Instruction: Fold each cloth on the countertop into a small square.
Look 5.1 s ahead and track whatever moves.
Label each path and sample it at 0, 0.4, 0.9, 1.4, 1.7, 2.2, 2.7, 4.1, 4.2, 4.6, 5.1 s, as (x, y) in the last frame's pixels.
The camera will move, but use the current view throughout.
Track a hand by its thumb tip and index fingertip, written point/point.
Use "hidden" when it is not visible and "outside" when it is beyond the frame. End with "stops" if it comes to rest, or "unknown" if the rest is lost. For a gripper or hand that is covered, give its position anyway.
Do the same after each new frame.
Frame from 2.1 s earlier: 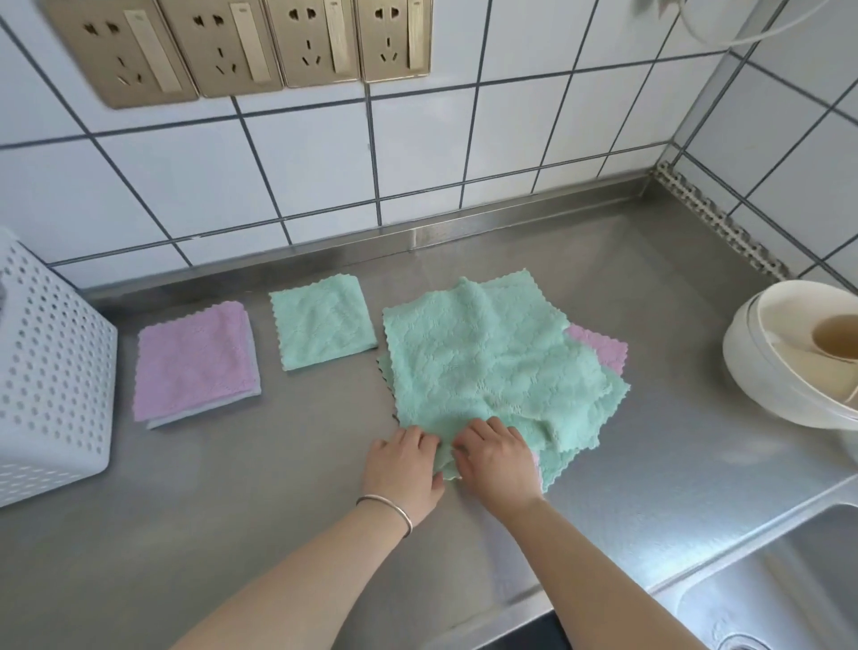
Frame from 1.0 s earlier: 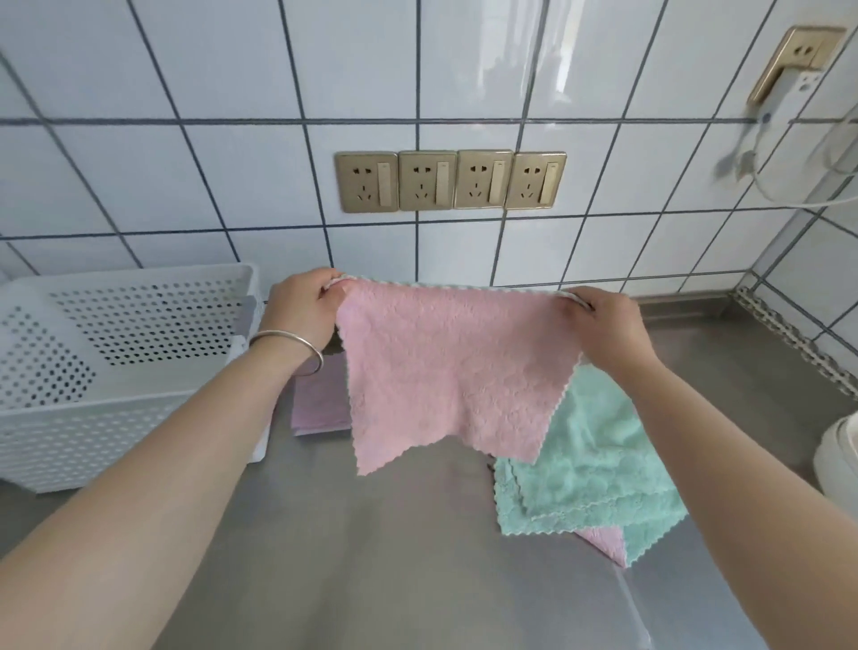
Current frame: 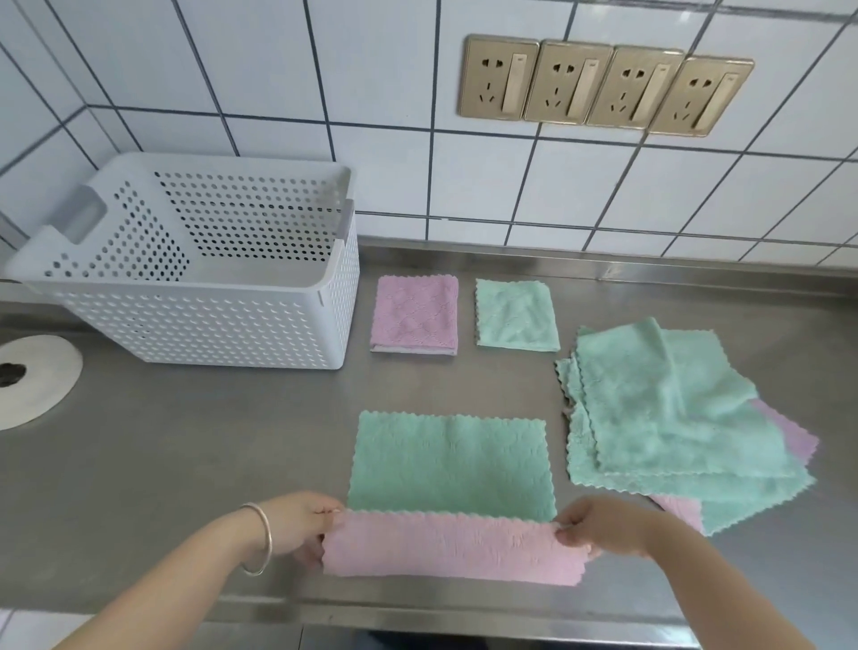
pink and green cloth: (452, 499) (455, 473) (453, 467) (460, 462) (464, 461) (421, 447) (406, 453) (397, 457) (392, 456) (393, 460) (423, 421)
left hand: (340, 521)/(334, 542) (354, 421)/(354, 440) (357, 412)/(349, 430) (439, 476)/(447, 437) (463, 506)/(458, 459) (479, 432)/(478, 448) (382, 432)/(389, 435) (375, 455)/(375, 423) (381, 466)/(374, 430) (369, 462)/(344, 443) (388, 419)/(380, 421)
right hand: (552, 537)/(553, 548) (539, 432)/(537, 451) (534, 424)/(541, 445) (547, 471)/(569, 457) (543, 501)/(548, 502) (482, 493)/(490, 485) (428, 512)/(420, 453) (406, 478)/(407, 441) (397, 474)/(399, 439) (408, 476)/(406, 448) (462, 426)/(462, 434)

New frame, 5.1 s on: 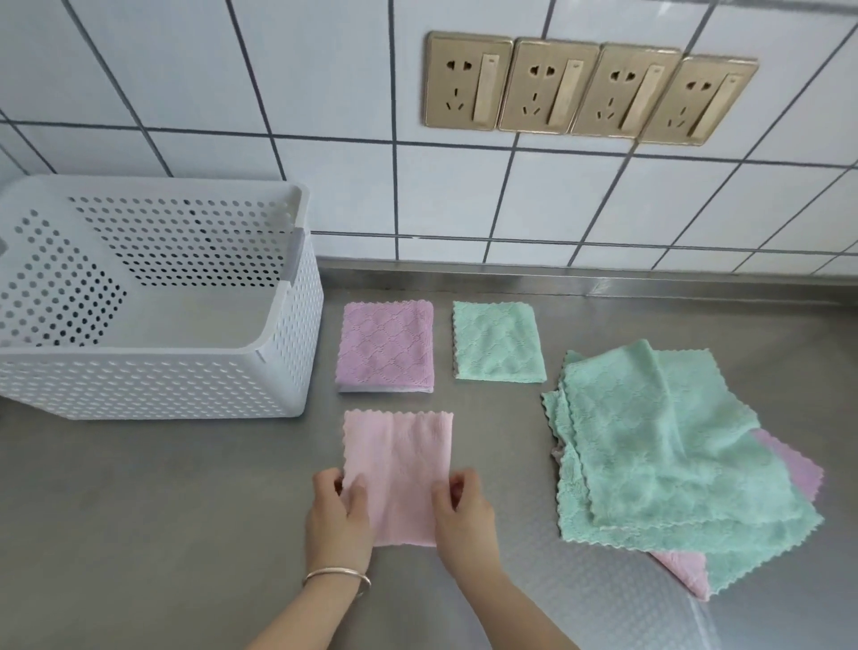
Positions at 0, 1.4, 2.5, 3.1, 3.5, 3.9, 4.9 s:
pink and green cloth: (397, 477) (505, 332) stops
pink and green cloth: (660, 440) (660, 440) (664, 424) (614, 371) (469, 350) (417, 474) (435, 538)
left hand: (357, 477)/(348, 480) (500, 340)/(489, 308) (628, 492)/(616, 479) (546, 304)/(562, 297) (310, 281)/(359, 268) (275, 543)/(320, 544) (326, 482)/(329, 496)
right hand: (442, 482)/(442, 490) (533, 343)/(526, 310) (648, 494)/(638, 506) (848, 383)/(817, 362) (651, 298)/(627, 301) (550, 540)/(564, 564) (538, 508)/(542, 520)

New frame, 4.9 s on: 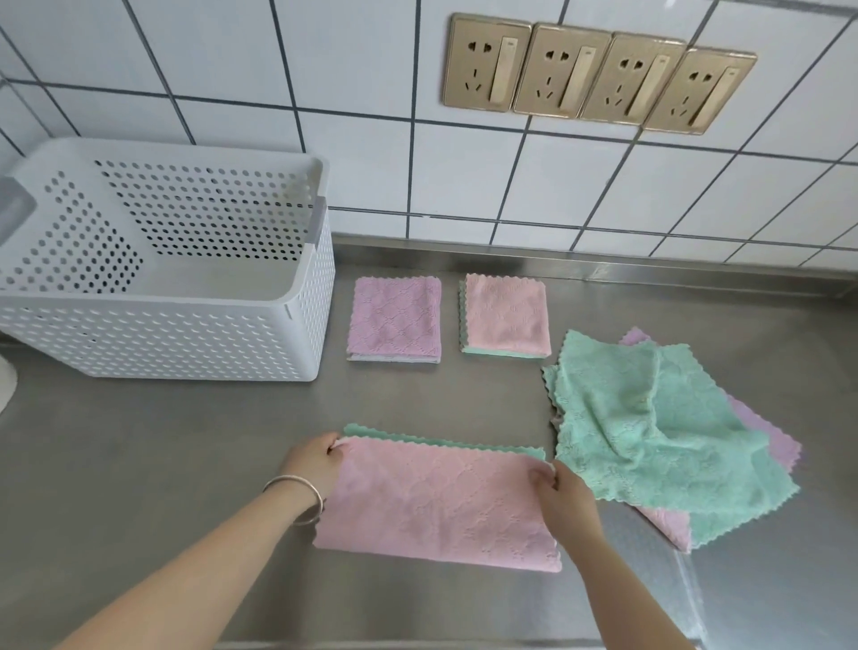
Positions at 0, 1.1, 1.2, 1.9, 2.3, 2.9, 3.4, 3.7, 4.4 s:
pink and green cloth: (437, 503) (445, 494) (453, 494) (387, 472) (387, 472) (386, 477) (379, 479) (384, 479) (386, 483)
left hand: (336, 445)/(339, 458) (425, 529)/(442, 467) (436, 530)/(441, 481) (447, 430)/(431, 466) (355, 433)/(370, 448) (353, 446)/(348, 454) (337, 442)/(330, 448) (356, 479)/(353, 443) (331, 477)/(318, 478)
right hand: (536, 471)/(541, 480) (534, 515)/(533, 520) (538, 519)/(539, 529) (436, 503)/(444, 481) (397, 539)/(389, 461) (394, 539)/(368, 471) (384, 553)/(373, 503) (395, 497)/(400, 462) (431, 483)/(451, 454)

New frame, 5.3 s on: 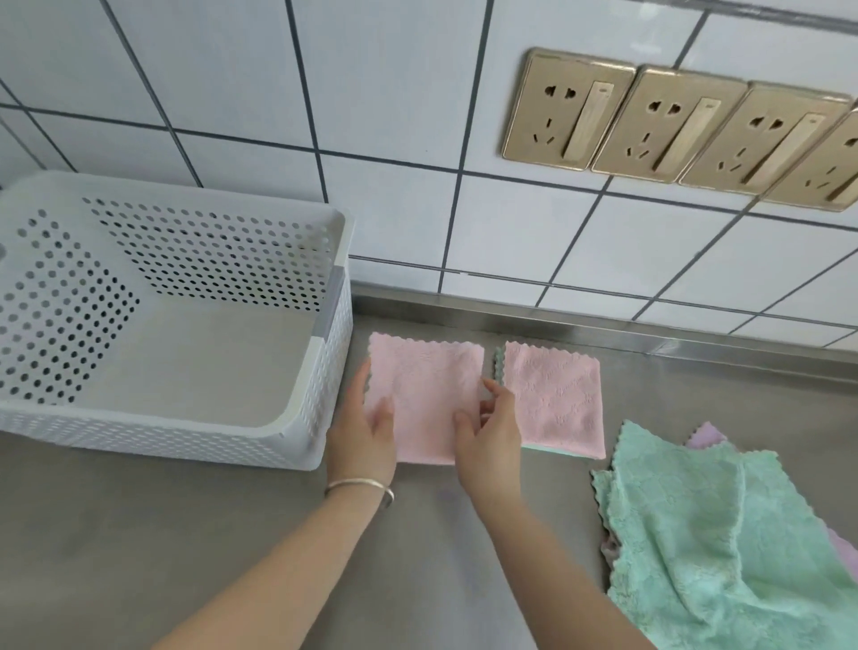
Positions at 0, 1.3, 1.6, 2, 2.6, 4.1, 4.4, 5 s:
pink and green cloth: (717, 550) (717, 550) (707, 544) (703, 544) (724, 541) outside (438, 638) (439, 595)
left hand: (387, 395)/(372, 352) (543, 526)/(574, 477) outside outside/(616, 647) (714, 551)/(708, 531) outside (300, 605)/(311, 629) (332, 519)/(323, 546)
right hand: (463, 413)/(479, 379) (646, 600)/(647, 557) outside/(656, 633) outside (778, 647)/(775, 631) outside outside (563, 592)/(555, 603)

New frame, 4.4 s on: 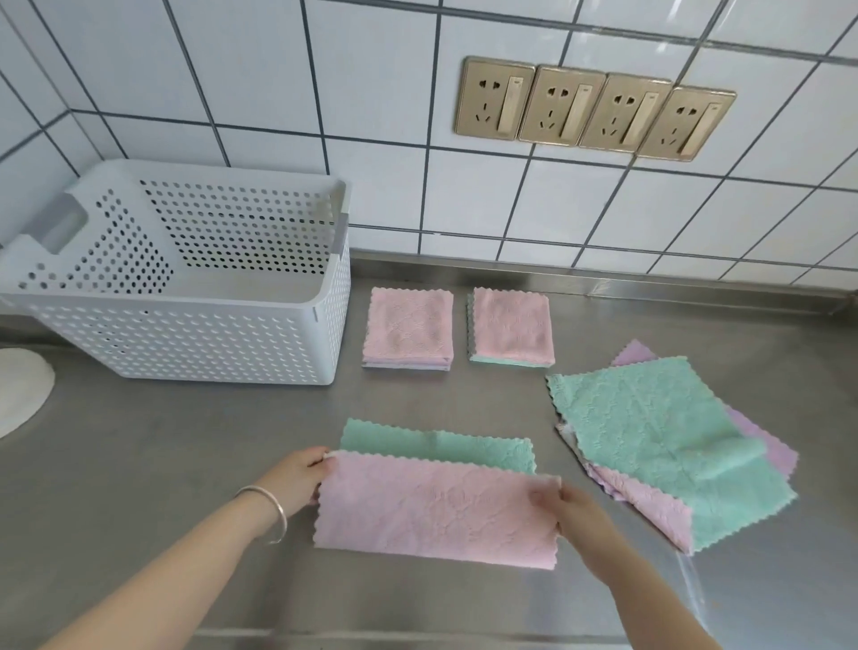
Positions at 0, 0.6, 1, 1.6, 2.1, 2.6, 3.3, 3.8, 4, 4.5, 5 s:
pink and green cloth: (437, 503) (437, 475) (439, 475) (442, 477) (438, 472) (419, 458) (392, 461) (379, 466) (379, 465) (380, 468) (436, 393)
left hand: (330, 467)/(340, 478) (348, 422)/(342, 440) (352, 422)/(340, 421) (357, 435)/(346, 417) (467, 505)/(465, 457) (413, 445)/(418, 466) (359, 427)/(359, 435) (334, 442)/(332, 441) (335, 451)/(328, 426) (355, 482)/(328, 458) (403, 394)/(390, 400)
right hand: (533, 490)/(525, 505) (529, 454)/(524, 465) (525, 452)/(530, 448) (530, 462)/(540, 470) (529, 505)/(529, 499) (423, 512)/(424, 476) (432, 532)/(423, 446) (410, 545)/(403, 456) (399, 511)/(402, 463) (401, 495)/(416, 445) (480, 403)/(491, 377)

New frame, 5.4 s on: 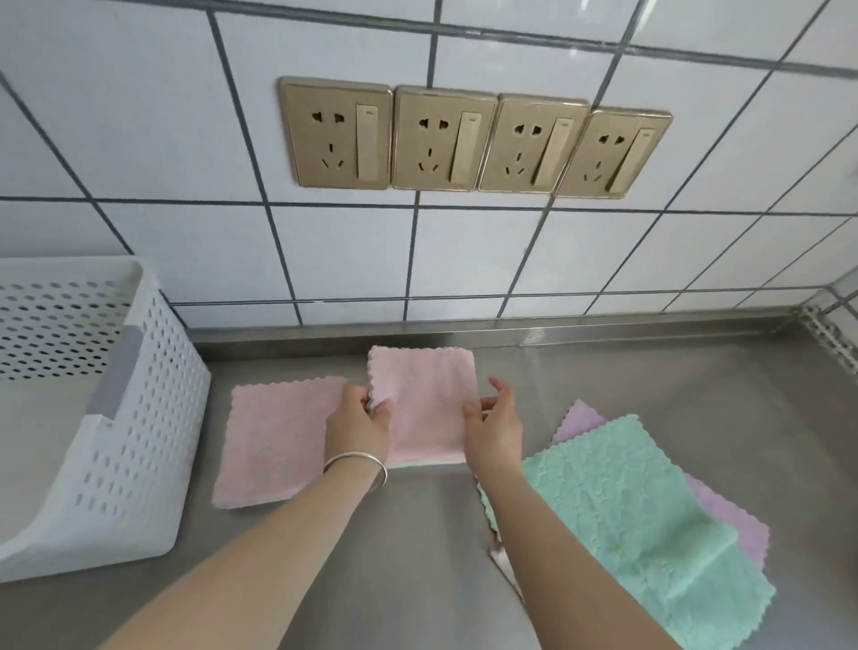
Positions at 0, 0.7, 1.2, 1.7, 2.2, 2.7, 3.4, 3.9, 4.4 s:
pink and green cloth: (641, 529) (641, 529) (610, 528) (631, 471) (363, 542) outside outside outside outside
left hand: (383, 400)/(373, 405) (445, 479)/(441, 440) (581, 608)/(572, 578) (594, 441)/(589, 433) outside outside (158, 649)/outside (172, 633)/outside outside
right hand: (475, 399)/(490, 374) (550, 590)/(562, 595) (597, 640)/(607, 647) outside (617, 636)/(560, 612) outside (435, 630)/(431, 637) (439, 617)/(448, 596) outside

